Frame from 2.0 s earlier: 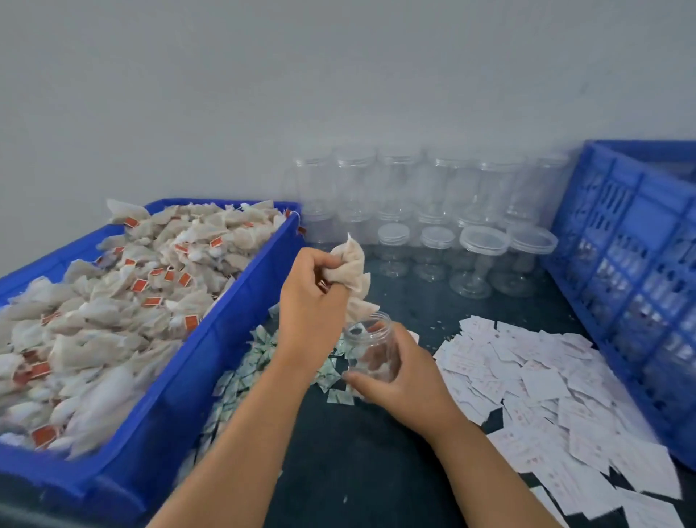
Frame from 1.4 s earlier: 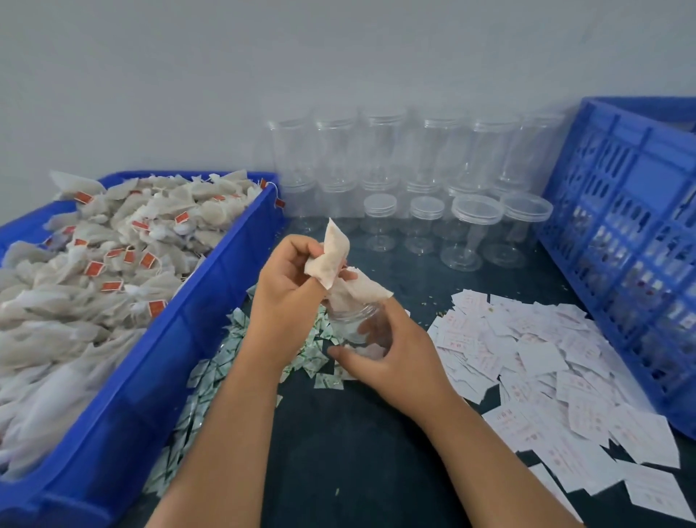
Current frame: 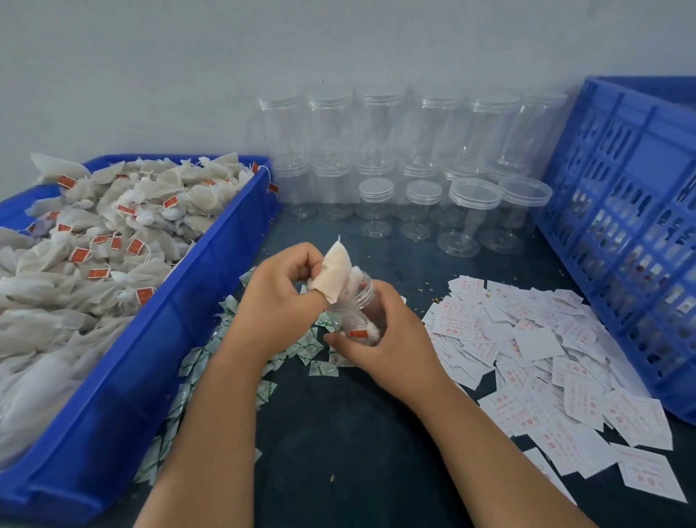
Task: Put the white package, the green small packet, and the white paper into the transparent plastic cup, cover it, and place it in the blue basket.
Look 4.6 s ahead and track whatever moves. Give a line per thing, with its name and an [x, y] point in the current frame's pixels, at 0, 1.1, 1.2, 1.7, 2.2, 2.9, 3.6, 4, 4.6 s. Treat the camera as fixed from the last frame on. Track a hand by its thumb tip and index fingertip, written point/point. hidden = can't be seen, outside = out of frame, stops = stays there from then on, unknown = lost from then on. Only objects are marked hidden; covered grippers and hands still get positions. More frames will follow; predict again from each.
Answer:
small clear plastic jar: [357, 314] [364, 308] [366, 301] [444, 278] [408, 282] [363, 308] [462, 267] [450, 270] [422, 278]
bunch of white tea bags: [344, 287] [368, 315] [371, 306] [447, 279] [411, 286] [367, 319] [461, 271] [451, 273] [423, 280]
small green packet: hidden hidden hidden hidden [304, 293] [366, 294] hidden hidden hidden
white paper slip with red print: hidden hidden hidden [395, 347] [395, 347] [400, 345] [404, 344] [400, 361] [347, 275]
left hand: [339, 266]/[321, 285] [332, 258]/[370, 288] [317, 247]/[364, 267] [356, 304]/[341, 281] [298, 296]/[302, 284] [363, 279]/[362, 255] [420, 351]/[418, 335] [419, 357]/[407, 353] [372, 275]/[358, 265]
right hand: [324, 337]/[349, 290] [329, 331]/[355, 285] [335, 324]/[359, 279] [414, 273]/[441, 263] [378, 289]/[406, 270] [335, 331]/[352, 278] [428, 272]/[454, 253] [420, 271]/[449, 254] [393, 290]/[413, 262]

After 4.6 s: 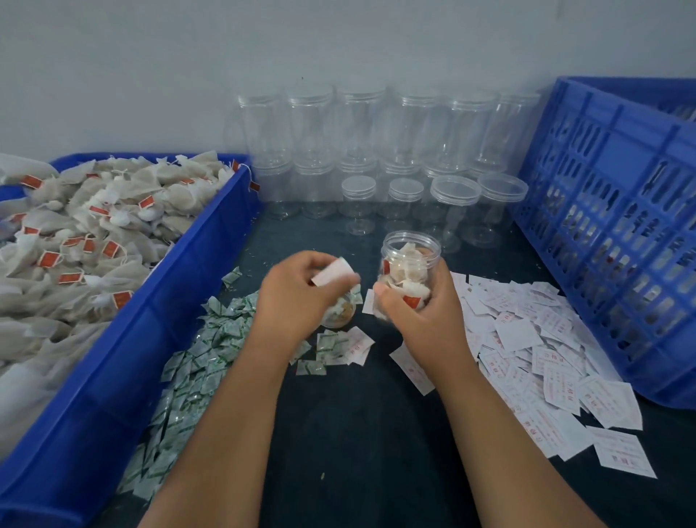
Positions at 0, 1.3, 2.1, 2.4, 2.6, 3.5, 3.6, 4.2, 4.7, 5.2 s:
small clear plastic jar: [407, 274] [367, 297] [355, 309] [357, 317] [362, 314] [354, 336] [353, 320] [359, 313] stops
clear round jar lid: [338, 312] [330, 297] [320, 261] [341, 279] [347, 281] [346, 284] [349, 276] [360, 273] [355, 277] [362, 267]
bunch of white tea bags: [408, 277] [372, 309] [361, 316] [359, 324] [364, 319] [356, 342] [357, 322] [364, 313] [364, 317] [362, 324]
white paper slip with red print: [333, 273] [363, 276] [348, 289] hidden hidden hidden hidden hidden hidden hidden
left hand: [358, 272]/[344, 263] [330, 302]/[326, 292] [342, 252]/[337, 235] [365, 269]/[367, 260] [370, 278]/[369, 266] [368, 299]/[376, 249] [368, 286]/[359, 236] [358, 260]/[354, 239] [377, 274]/[364, 243] [343, 234]/[364, 245]
right hand: [379, 287]/[398, 259] [344, 317]/[359, 272] [335, 336]/[346, 303] [331, 340]/[344, 306] [335, 332]/[345, 293] [329, 337]/[320, 312] [329, 325]/[333, 299] [333, 317]/[344, 295] [337, 321]/[339, 298] [372, 267]/[333, 286]

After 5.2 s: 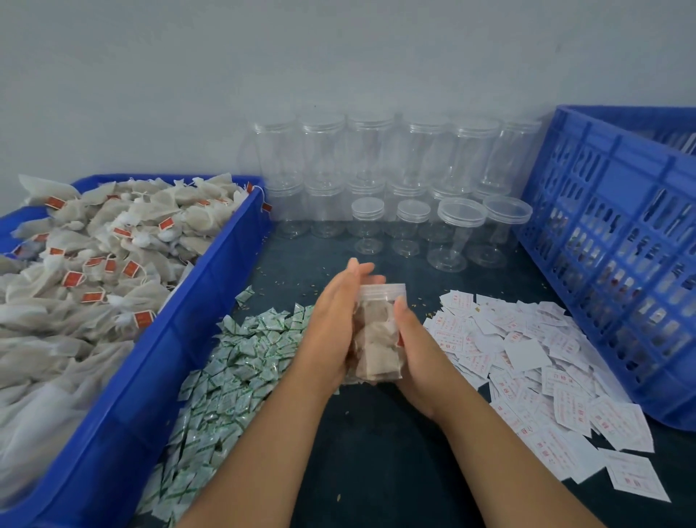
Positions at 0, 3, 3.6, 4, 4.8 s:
left hand: [358, 258]/[376, 268] [663, 346]/[669, 304] [682, 356]/[684, 304] [664, 346]/[685, 309] [420, 271]/[419, 306]

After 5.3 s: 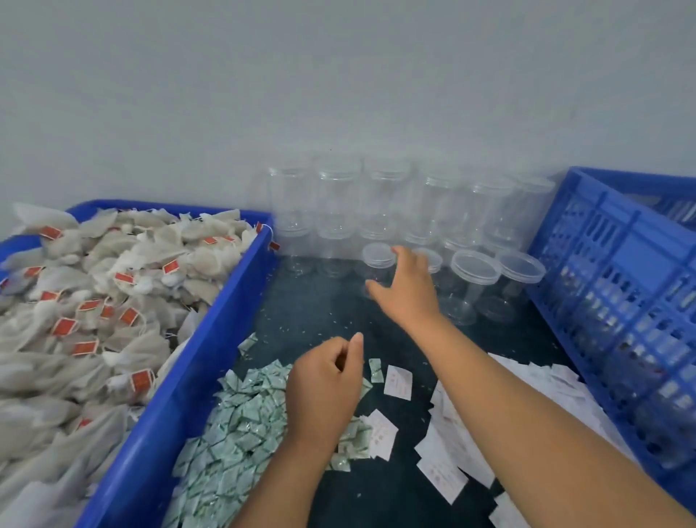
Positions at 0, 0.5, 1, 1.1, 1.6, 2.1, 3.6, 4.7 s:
small clear plastic jar: [378, 272] [377, 286] [392, 438] [396, 441] [405, 402] [400, 403] [424, 397] [419, 400]
clear round jar lid: [378, 254] [382, 256] [388, 386] [391, 393] [397, 383] [396, 385] [375, 413] [375, 413]
left hand: [356, 335]/[336, 377] [347, 322]/[345, 318] [418, 382]/[414, 376] [423, 394]/[414, 371] [424, 381]/[410, 354] [423, 390]/[413, 344] [407, 321]/[392, 327] [155, 274]/[168, 241]
right hand: [367, 283]/[394, 251] [355, 277]/[380, 245] [372, 441]/[354, 412] [372, 459]/[356, 426] [371, 426]/[394, 393] [375, 433]/[373, 402] [389, 410]/[413, 374] [381, 418]/[404, 381]

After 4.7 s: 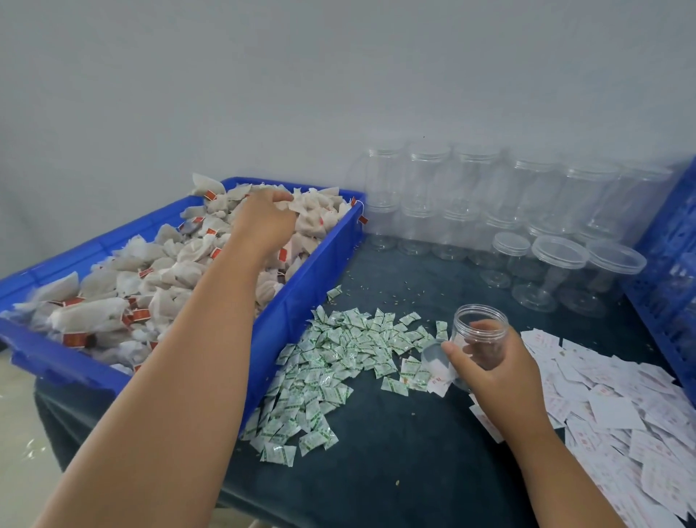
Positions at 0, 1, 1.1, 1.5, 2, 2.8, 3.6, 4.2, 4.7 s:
small clear plastic jar: [477, 344] [489, 338] [478, 339] [467, 348] [480, 339] [458, 347] [484, 335] [476, 338] [468, 346]
white tea bag with red tag: hidden [395, 297] [401, 275] [462, 309] [485, 355] [466, 364] [487, 354] [477, 358] [472, 368]
white tea bag with red tag: hidden [393, 365] [393, 365] [393, 365] [393, 365] [455, 305] [488, 335] [480, 338] hidden
white tea bag with red tag: hidden [443, 364] [443, 364] [443, 364] [443, 364] hidden [433, 355] [458, 284] [472, 334]
left hand: [282, 216]/[291, 195] [399, 289]/[404, 280] [400, 267]/[411, 251] [477, 320]/[473, 296] [428, 310]/[419, 301] [451, 310]/[449, 292] [438, 363]/[429, 349] [463, 295]/[452, 288] [467, 328]/[450, 291]
right hand: [440, 349]/[466, 329] [452, 343]/[481, 320] [446, 347]/[473, 322] [437, 355]/[459, 332] [450, 347]/[477, 325] [427, 361]/[452, 332] [451, 341]/[483, 322] [445, 347]/[475, 324] [438, 358]/[461, 326]

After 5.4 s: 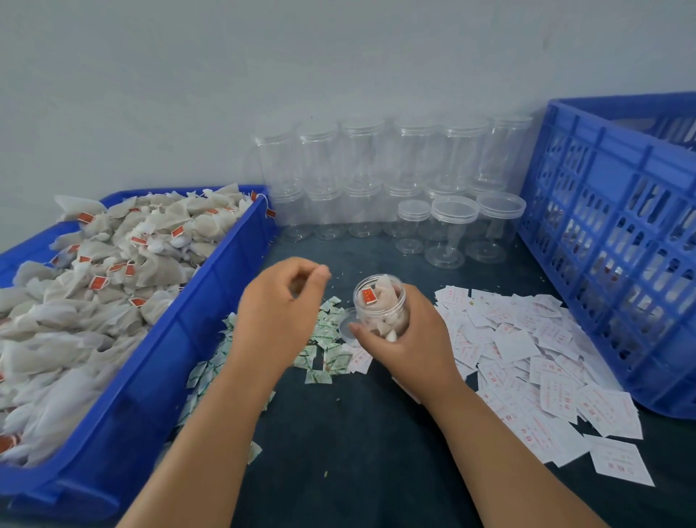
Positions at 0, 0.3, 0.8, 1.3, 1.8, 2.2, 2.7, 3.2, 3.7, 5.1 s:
small clear plastic jar: [381, 310] [388, 306] [386, 307] [380, 310] [371, 319] [421, 290] [412, 296] [385, 306] [362, 325] [406, 298]
clear round jar lid: [348, 328] [348, 328] [348, 328] [348, 328] [348, 328] [348, 328] [348, 328] [348, 328] hidden [359, 305]
white tea bag with red tag: [383, 296] [391, 292] [389, 291] [384, 295] [375, 309] [426, 280] [416, 285] [390, 293] hidden hidden
small green packet: hidden hidden [316, 319] [331, 276] [361, 301] [417, 270] [408, 274] [378, 290] hidden hidden
white paper slip with red print: hidden hidden hidden hidden hidden [359, 358] [358, 357] [333, 293] [355, 312] [406, 287]
left hand: [321, 268]/[327, 278] [326, 341]/[316, 332] [314, 323]/[310, 314] [329, 280]/[328, 286] [360, 313]/[350, 291] [373, 318]/[356, 335] [362, 342]/[363, 341] [335, 285]/[322, 262] [358, 320]/[358, 275] [360, 302]/[356, 284]
right hand: [351, 325]/[375, 296] [355, 322]/[381, 295] [356, 322]/[381, 297] [351, 325]/[375, 298] [343, 341]/[363, 299] [386, 293]/[416, 280] [381, 297]/[407, 287] [355, 323]/[377, 290] [334, 348]/[349, 303] [375, 304]/[397, 277]

